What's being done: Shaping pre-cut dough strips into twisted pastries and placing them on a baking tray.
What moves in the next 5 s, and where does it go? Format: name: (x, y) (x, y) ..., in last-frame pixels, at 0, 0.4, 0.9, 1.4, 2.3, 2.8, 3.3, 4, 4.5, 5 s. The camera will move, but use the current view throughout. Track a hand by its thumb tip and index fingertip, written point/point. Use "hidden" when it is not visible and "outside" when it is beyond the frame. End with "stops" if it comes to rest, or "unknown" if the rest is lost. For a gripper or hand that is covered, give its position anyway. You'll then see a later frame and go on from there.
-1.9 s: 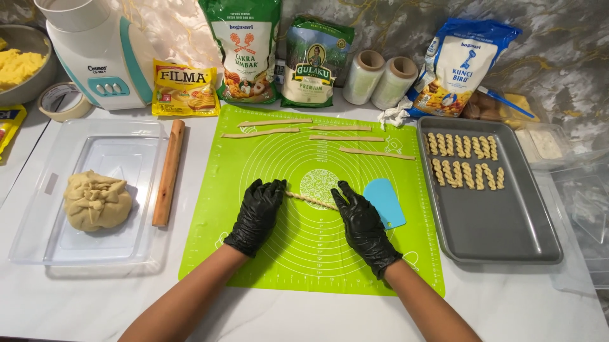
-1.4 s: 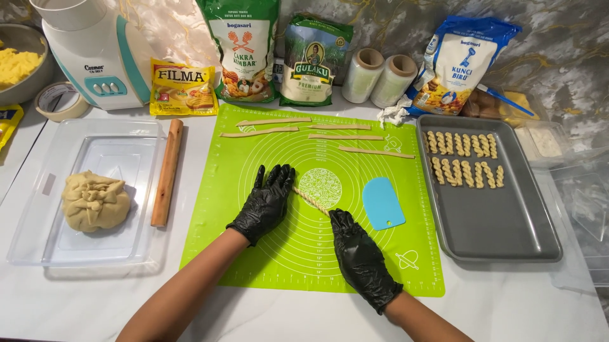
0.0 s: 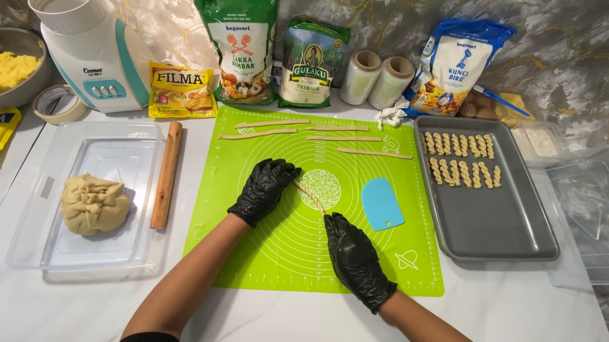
dough strip twist: (311, 197) (313, 197) (307, 200) (306, 202) (307, 204) (307, 205) (307, 208) (307, 211) (309, 215) (310, 209)
left hand: (286, 176)/(300, 168) (308, 171)/(308, 171) (272, 200)/(279, 191) (277, 211)/(281, 185) (264, 206)/(285, 181) (266, 197)/(282, 183) (271, 197)/(284, 182) (266, 201)/(287, 185) (286, 190)/(286, 183) (274, 192)/(275, 188)
right hand: (338, 237)/(330, 219) (332, 236)/(321, 224) (344, 206)/(336, 193) (330, 227)/(337, 202) (350, 234)/(335, 215) (353, 223)/(331, 201) (350, 233)/(337, 218) (348, 247)/(335, 230) (339, 242)/(337, 227) (345, 222)/(344, 214)

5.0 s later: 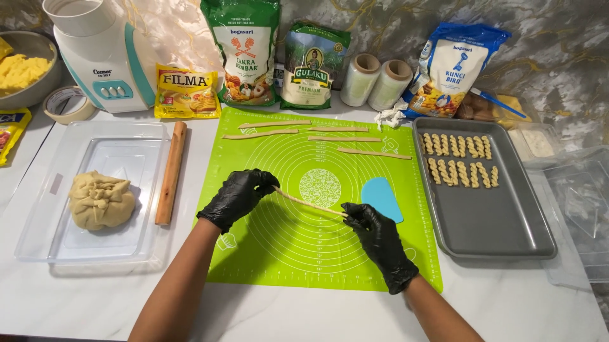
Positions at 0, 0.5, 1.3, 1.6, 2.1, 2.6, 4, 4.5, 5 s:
dough strip twist: (310, 204) (310, 171) (314, 194) (316, 193) (314, 201) (327, 193) (327, 184) (319, 185) (308, 213)
left hand: (275, 188)/(276, 184) (282, 164)/(282, 155) (312, 184)/(313, 181) (319, 189)/(316, 182) (318, 190)/(319, 185) (312, 178)/(313, 170) (318, 184)/(324, 178) (313, 190)/(318, 173) (299, 218)/(304, 207)
right hand: (344, 216)/(343, 209) (348, 170)/(342, 162) (324, 197)/(319, 187) (319, 192)/(317, 182) (312, 195)/(314, 182) (324, 187)/(327, 172) (341, 183)/(335, 177) (328, 182)/(329, 175) (322, 211)/(318, 206)

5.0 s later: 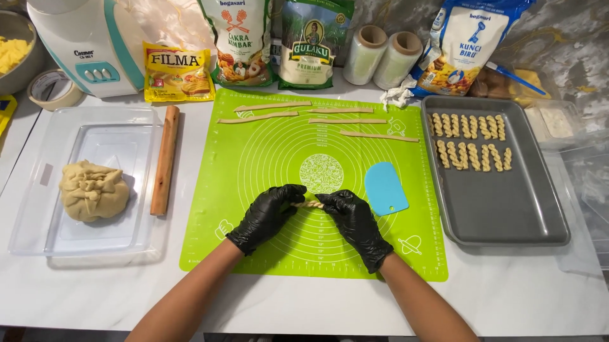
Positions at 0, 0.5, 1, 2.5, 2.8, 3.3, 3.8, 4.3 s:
dough strip twist: (309, 203) (315, 201) (323, 199) (324, 202) stops
blue plastic dough scraper: (385, 188) (385, 188) (385, 188) (366, 191) (351, 196) (347, 196) (350, 200) (353, 191)
left hand: (299, 208)/(304, 197) (321, 190)/(322, 189) (321, 211)/(322, 202) (323, 212)/(327, 196) (321, 214)/(325, 199) (336, 218)/(328, 201) (337, 218)/(328, 203) (317, 214)/(324, 196)
right hand: (323, 201)/(319, 196) (331, 203)/(327, 192) (323, 194)/(330, 174) (356, 208)/(385, 175) (343, 213)/(370, 180) (339, 213)/(364, 177) (329, 201)/(359, 184) (353, 193)/(362, 166)

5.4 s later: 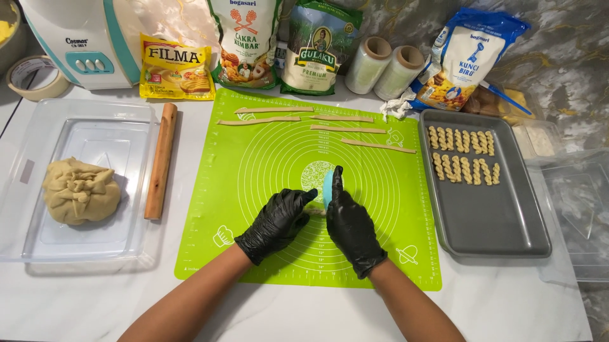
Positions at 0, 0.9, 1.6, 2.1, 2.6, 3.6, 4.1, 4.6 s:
dough strip twist: (313, 211) (312, 213) (310, 210) (407, 209) (444, 197) (451, 198) stops
blue plastic dough scraper: (328, 189) (358, 192) (380, 200) stops
left hand: (306, 216)/(315, 189) (305, 214)/(304, 206) (303, 211)/(304, 203) (389, 206)/(395, 200) (439, 188)/(441, 187) (443, 175)/(460, 166) (338, 206)/(338, 202) (96, 174)/(53, 169)
right hand: (325, 211)/(328, 185) (358, 194)/(368, 166) (316, 217)/(314, 200) (398, 218)/(404, 202) (434, 219)/(454, 195) (443, 207)/(452, 196) (449, 202)/(459, 195) (462, 209)/(472, 198)

